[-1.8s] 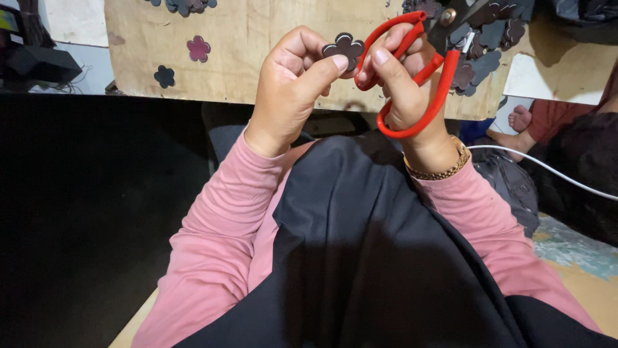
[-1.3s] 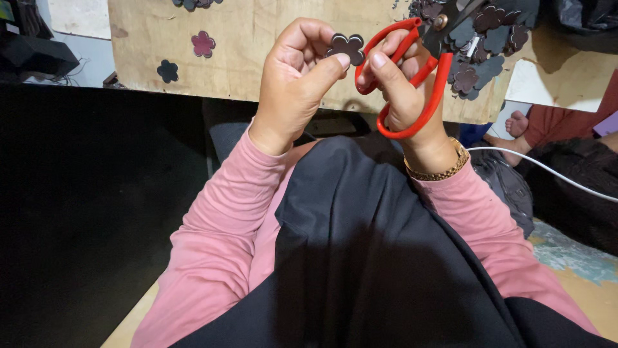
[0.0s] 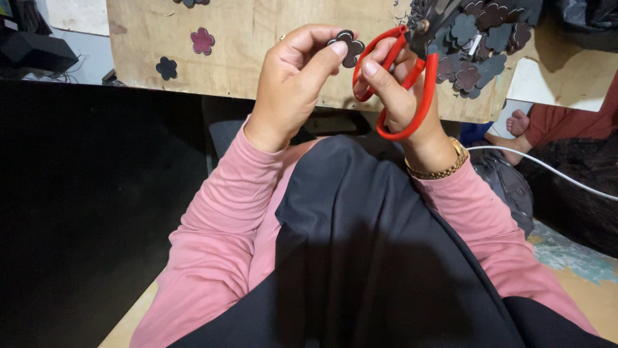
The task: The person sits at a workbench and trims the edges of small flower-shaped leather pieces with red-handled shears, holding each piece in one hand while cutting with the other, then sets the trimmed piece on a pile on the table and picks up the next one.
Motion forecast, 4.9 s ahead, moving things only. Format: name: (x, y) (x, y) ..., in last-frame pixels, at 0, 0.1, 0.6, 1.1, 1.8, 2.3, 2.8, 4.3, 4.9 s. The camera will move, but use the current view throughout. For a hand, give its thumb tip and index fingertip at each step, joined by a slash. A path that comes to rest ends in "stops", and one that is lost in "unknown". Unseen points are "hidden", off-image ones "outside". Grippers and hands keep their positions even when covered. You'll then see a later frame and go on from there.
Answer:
red-handled shears: (422, 29) (415, 32) (378, 54) (364, 74) (367, 71) (365, 73) (361, 71) (355, 72) (349, 80)
small dark brown leather flower: (346, 48) (348, 48) (352, 50) (352, 55) (358, 50) (358, 47) (350, 48) (322, 39) (320, 39)
left hand: (341, 50)/(347, 34) (342, 50)/(349, 32) (346, 52)/(345, 26) (342, 48)/(345, 42) (350, 44)/(351, 42) (349, 43)/(350, 41) (341, 42)/(344, 40) (325, 47)/(321, 18) (323, 45)/(301, 19)
right hand: (369, 67)/(375, 62) (366, 71)/(370, 65) (349, 97)/(350, 83) (344, 120)/(339, 96) (353, 108)/(346, 96) (362, 99)/(344, 93) (360, 100)/(347, 100) (357, 112)/(342, 99) (344, 120)/(344, 105)

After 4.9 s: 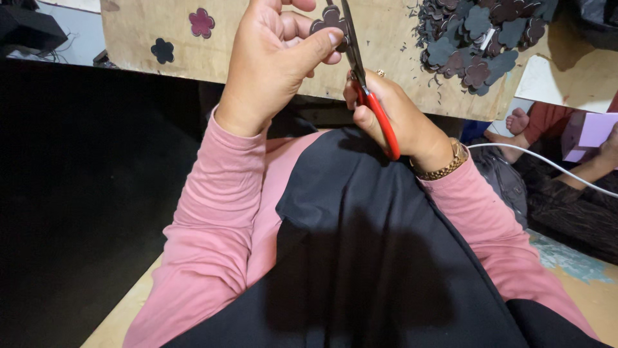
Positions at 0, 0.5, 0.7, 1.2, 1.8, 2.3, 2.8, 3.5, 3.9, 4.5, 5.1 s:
red-handled shears: (358, 73) (360, 73) (359, 74) (355, 77) (411, 47) (365, 73) (367, 68) (369, 71) (369, 69) (362, 79) (360, 79)
small dark brown leather flower: (330, 28) (331, 25) (330, 26) (328, 35) (342, 35) (347, 21) (356, 20) (356, 27) (357, 25) (355, 17) (355, 32)
left hand: (333, 35)/(311, 5) (334, 32)/(308, 9) (333, 32)/(307, 10) (326, 39)/(315, 26) (333, 39)/(332, 26) (342, 31)/(331, 3) (349, 35)/(334, 8) (349, 39)/(333, 10) (352, 42)/outside (341, 35)/(334, 9) (339, 44)/(320, 13)
right hand: (353, 116)/(351, 100) (360, 109)/(352, 102) (361, 109)/(353, 104) (353, 111)/(359, 107) (370, 85)/(366, 73) (346, 126)/(340, 81) (351, 117)/(342, 77) (366, 114)/(352, 94) (372, 112)/(346, 92) (366, 120)/(342, 99) (364, 120)/(344, 99)

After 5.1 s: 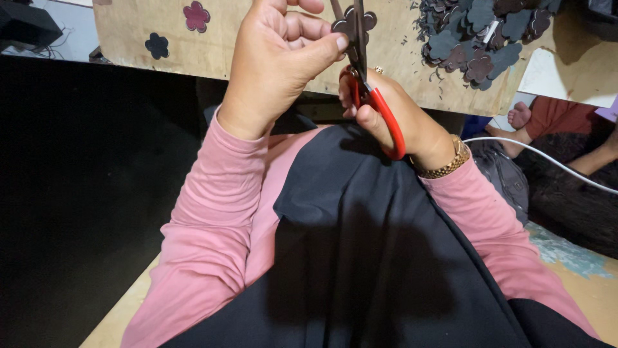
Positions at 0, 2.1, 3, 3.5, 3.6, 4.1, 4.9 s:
red-handled shears: (359, 74) (455, 18) (565, 66) (565, 59) (563, 58) (578, 8) outside
larger dark brown leather flower: hidden hidden hidden hidden hidden (474, 1) (422, 12)
left hand: (337, 38)/(317, 6) outside (454, 46)/outside (476, 25)/(489, 2) (480, 17)/(483, 4) outside/(452, 6) (407, 11)/outside
right hand: (363, 117)/(343, 96) (470, 29)/(410, 46) (584, 85)/(526, 51) (565, 68)/(517, 44) (559, 64)/(515, 44) (494, 19)/(507, 10) (459, 23)/(480, 6)

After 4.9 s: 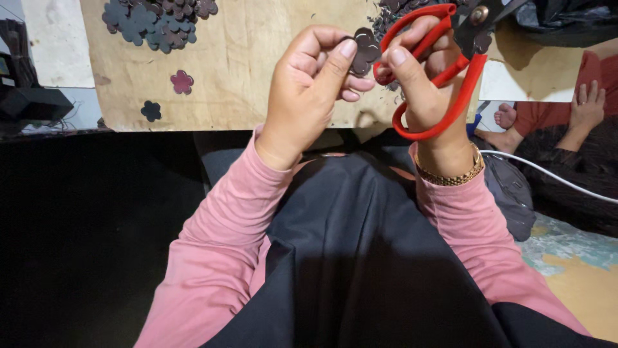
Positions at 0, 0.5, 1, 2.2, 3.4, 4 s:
red-handled shears: (478, 16) (396, 61) (359, 89) (357, 84) (352, 92) (347, 103)
larger dark brown leather flower: (362, 51) (330, 39) (340, 33) (352, 37) (343, 28) (335, 49)
left hand: (349, 53)/(354, 42) (328, 50)/(330, 37) (327, 50)/(312, 12) (343, 54)/(318, 18) (336, 47)/(334, 58) (325, 64)/(319, 71)
right hand: (395, 55)/(410, 39) (352, 102)/(363, 82) (341, 133)/(338, 94) (360, 123)/(338, 101) (368, 126)/(336, 120) (361, 134)/(339, 129)

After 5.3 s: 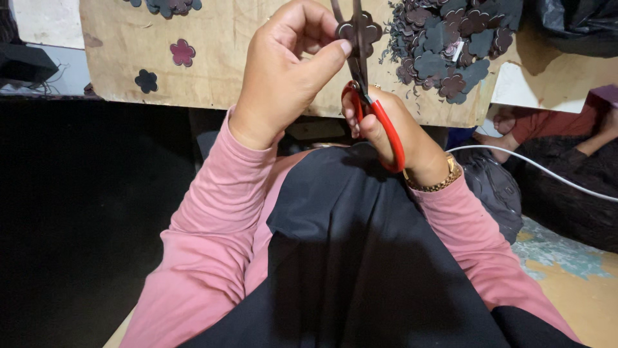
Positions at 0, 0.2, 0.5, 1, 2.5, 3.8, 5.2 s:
red-handled shears: (363, 90) (365, 86) (367, 83) (370, 83) (474, 41) (366, 79) (362, 85)
larger dark brown leather flower: (359, 34) (355, 26) (363, 22) (367, 33) (377, 42) (348, 30) (348, 38)
left hand: (346, 45)/(336, 39) (342, 42)/(335, 34) (349, 39)/(339, 33) (354, 50)/(345, 42) (368, 53)/(369, 55) (338, 39)/(339, 28) (343, 48)/(319, 19)
right hand: (369, 125)/(349, 116) (382, 128)/(346, 116) (369, 133)/(346, 106) (375, 127)/(347, 104) (385, 64)/(410, 55) (348, 125)/(342, 83) (367, 122)/(352, 110)

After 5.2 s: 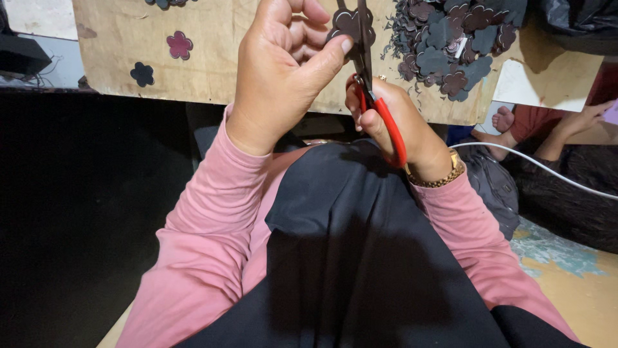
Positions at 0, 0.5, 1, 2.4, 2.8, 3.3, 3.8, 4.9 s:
red-handled shears: (364, 81) (372, 75) (370, 75) (357, 94) (358, 96) (358, 92) (363, 88) (371, 81)
larger dark brown leather flower: (351, 32) (367, 16) (371, 21) (350, 41) (350, 41) (355, 40) (354, 31) (369, 33)
left hand: (346, 43)/(322, 12) (357, 34)/(355, 43) (361, 39)/(357, 52) (333, 56)/(323, 64) (333, 56)/(322, 66) (339, 55)/(331, 63) (338, 45)/(334, 39) (358, 52)/(349, 41)
right hand: (369, 119)/(353, 107) (380, 115)/(350, 101) (380, 117)/(347, 99) (365, 138)/(341, 116) (370, 131)/(348, 122) (370, 133)/(346, 120) (383, 133)/(344, 114) (368, 130)/(344, 85)

